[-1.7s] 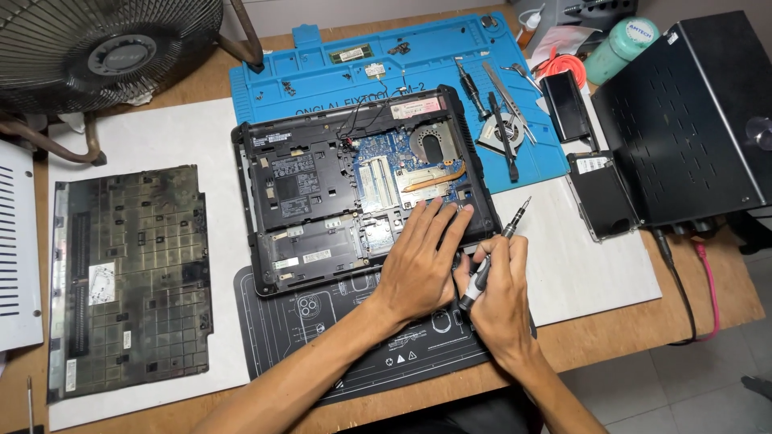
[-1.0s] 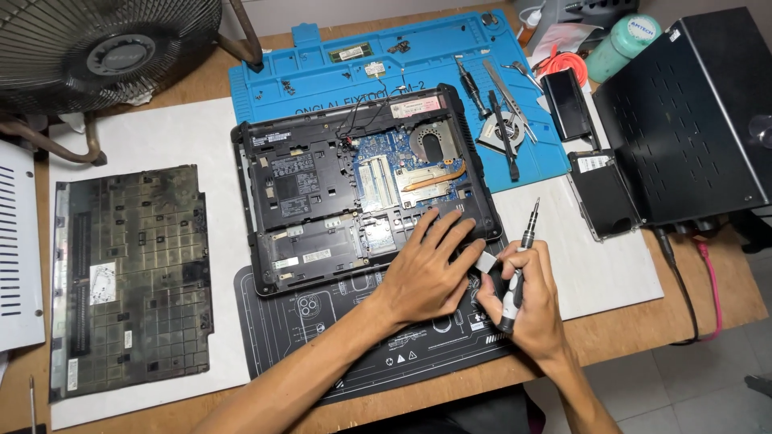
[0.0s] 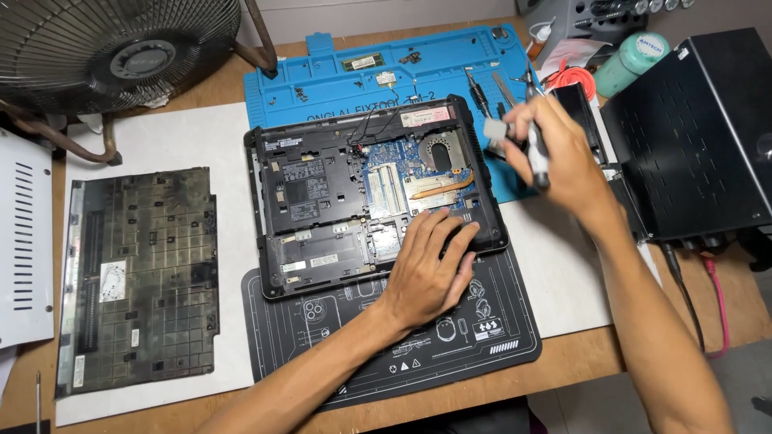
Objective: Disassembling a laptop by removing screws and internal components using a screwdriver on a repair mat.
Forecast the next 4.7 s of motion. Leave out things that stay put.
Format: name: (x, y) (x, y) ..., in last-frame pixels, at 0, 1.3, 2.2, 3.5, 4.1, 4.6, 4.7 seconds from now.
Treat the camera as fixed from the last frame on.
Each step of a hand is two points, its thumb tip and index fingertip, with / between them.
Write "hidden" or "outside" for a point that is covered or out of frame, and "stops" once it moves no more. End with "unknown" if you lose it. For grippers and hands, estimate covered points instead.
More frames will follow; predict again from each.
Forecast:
black and white precision screwdriver: (533, 130) (594, 148) (573, 190) (571, 193) (609, 204) (530, 211) (531, 210)
small gray card: (495, 129) (439, 59) stops
left hand: (472, 255)/(476, 224) (472, 261)/(477, 238) (475, 257)/(490, 226) (478, 257)/(500, 230) stops
right hand: (503, 142)/(524, 139) (565, 141)/(537, 151) (554, 184)/(540, 193) (555, 187)/(540, 198) (590, 187)/(577, 185) (506, 209)/(516, 210) (506, 210)/(517, 209)

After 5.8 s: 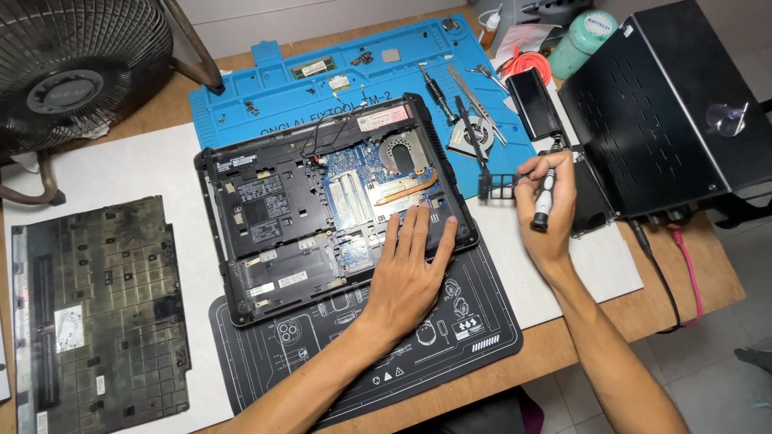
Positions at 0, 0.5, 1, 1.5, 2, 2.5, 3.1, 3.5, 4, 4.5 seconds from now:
black and white precision screwdriver: (549, 184) (530, 123) (424, 31) (482, 43) (505, 145) (520, 137) (533, 127) (524, 130) (517, 134) (508, 140)
black plastic slot filler with cutouts: (499, 186) (471, 112) (394, 44) (395, 52) stops
left hand: (448, 254)/(452, 221) (447, 253)/(451, 221) (437, 253)/(449, 218) (437, 255)/(450, 218) (446, 256)/(451, 224) (438, 263)/(458, 231) (456, 257)/(456, 230) (455, 263)/(458, 242) (474, 289)/(474, 281) (472, 292)/(473, 288)
right hand: (526, 180)/(538, 178) (501, 101)/(516, 115) (434, 40)/(415, 23) (452, 22)/(462, 25) (490, 128)/(502, 120) (487, 136)/(486, 123) (517, 124)/(534, 112) (502, 132)/(521, 119) (494, 135)/(514, 121) (488, 148)/(506, 135)

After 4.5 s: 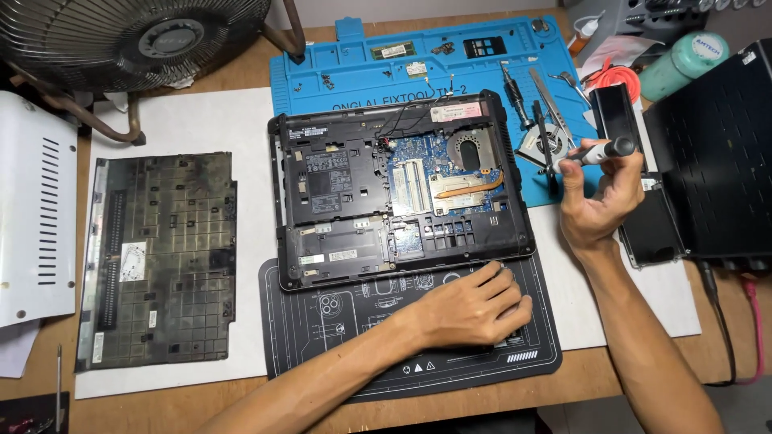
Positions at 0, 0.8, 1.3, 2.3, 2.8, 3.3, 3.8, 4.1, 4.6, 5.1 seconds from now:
black and white precision screwdriver: (591, 154) (599, 114) (489, 67) (488, 85) (480, 87) (480, 90) (477, 92) (475, 94) (473, 90) (474, 88)
left hand: (520, 303)/(523, 300) (521, 290)/(521, 288) (513, 285)/(511, 284) stops
right hand: (569, 160)/(589, 150) (583, 115)/(612, 100) (480, 71)/(485, 56) (479, 92)/(476, 80) (472, 95)/(474, 77) (472, 95)/(480, 80) (474, 95)/(471, 83) (469, 98)/(474, 85) (461, 100)/(473, 82) (466, 96)/(476, 50)

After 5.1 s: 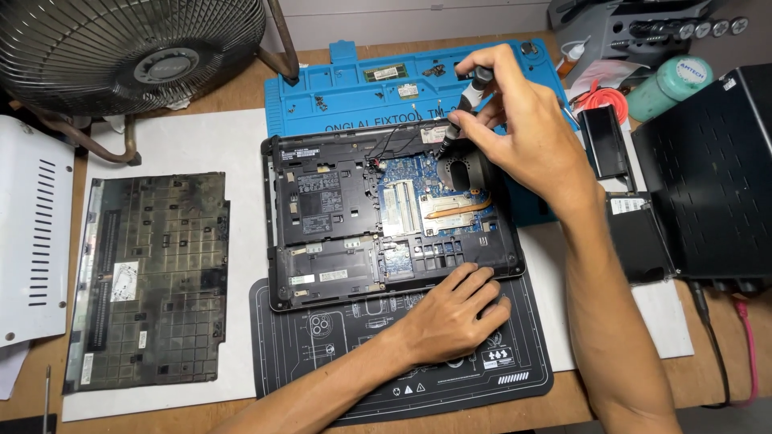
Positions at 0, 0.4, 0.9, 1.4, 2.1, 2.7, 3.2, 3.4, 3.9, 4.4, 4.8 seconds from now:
left hand: (502, 304)/(501, 303) (501, 304)/(501, 302) (502, 306)/(501, 302) (502, 306)/(502, 304) (503, 306)/(502, 304) (502, 305)/(503, 303) (503, 307)/(502, 305) (502, 304)/(501, 303) (500, 304)/(504, 300) (434, 187)/(438, 174) (425, 165)/(433, 150)
right hand: (454, 120)/(461, 77) (448, 118)/(487, 92) (463, 102)/(461, 93) (475, 89)/(478, 76) (451, 115)/(460, 88) (457, 110)/(470, 94) (462, 108)/(463, 93) (445, 116)/(459, 106) (454, 114)/(456, 84) (458, 122)/(462, 107) (458, 123)/(460, 117)

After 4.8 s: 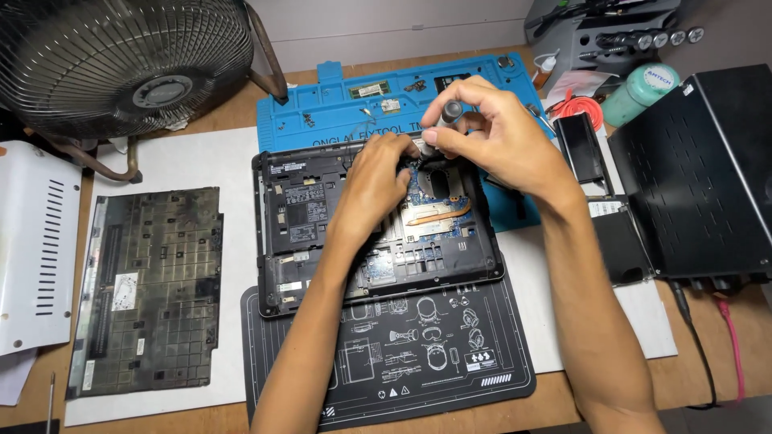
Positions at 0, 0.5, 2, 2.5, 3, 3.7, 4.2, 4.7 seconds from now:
black and white precision screwdriver: (437, 133) (436, 121) (494, 84) (501, 83) (502, 77) (492, 77) stops
left hand: (406, 174)/(413, 159) (418, 179)/(416, 159) (388, 95)/(393, 84) (480, 79)/(492, 69) (493, 105)/(499, 97) (495, 110)/(473, 106) (492, 99)/(475, 102) (497, 102)/(475, 94)
right hand: (424, 133)/(426, 128) (436, 115)/(435, 97) (499, 68)/(502, 50) (503, 67)/(506, 51) (500, 66)/(503, 53) (481, 65)/(508, 51) (480, 71)/(488, 54) (485, 68)/(490, 59)

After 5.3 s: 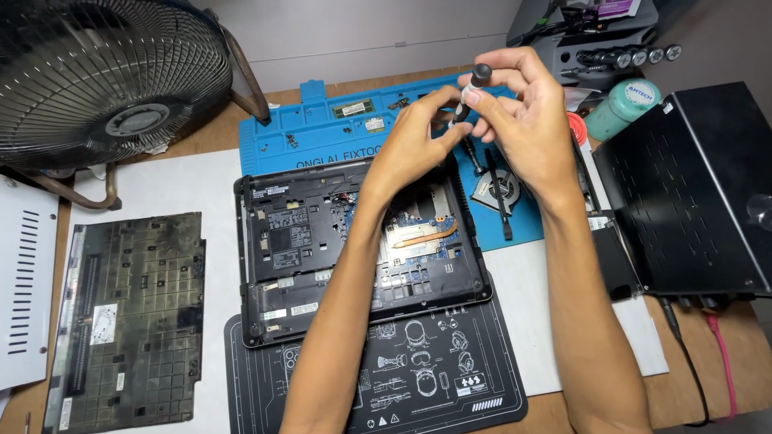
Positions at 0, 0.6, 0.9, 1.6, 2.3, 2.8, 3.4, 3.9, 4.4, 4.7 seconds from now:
left hand: (468, 126)/(476, 105) (463, 122)/(473, 115) (473, 124)/(448, 121) (463, 127)/(469, 120) (464, 129)/(449, 128) (467, 125)/(457, 127) (467, 125)/(445, 121) (475, 133)/(445, 124) (474, 135)/(454, 131) (460, 125)/(471, 119)
right hand: (465, 90)/(477, 66) (469, 88)/(478, 67) (459, 94)/(462, 82) (467, 92)/(472, 66) (460, 98)/(464, 86) (458, 96)/(465, 77) (454, 98)/(456, 85) (457, 95)/(459, 85) (452, 100)/(461, 83) (467, 89)/(472, 67)

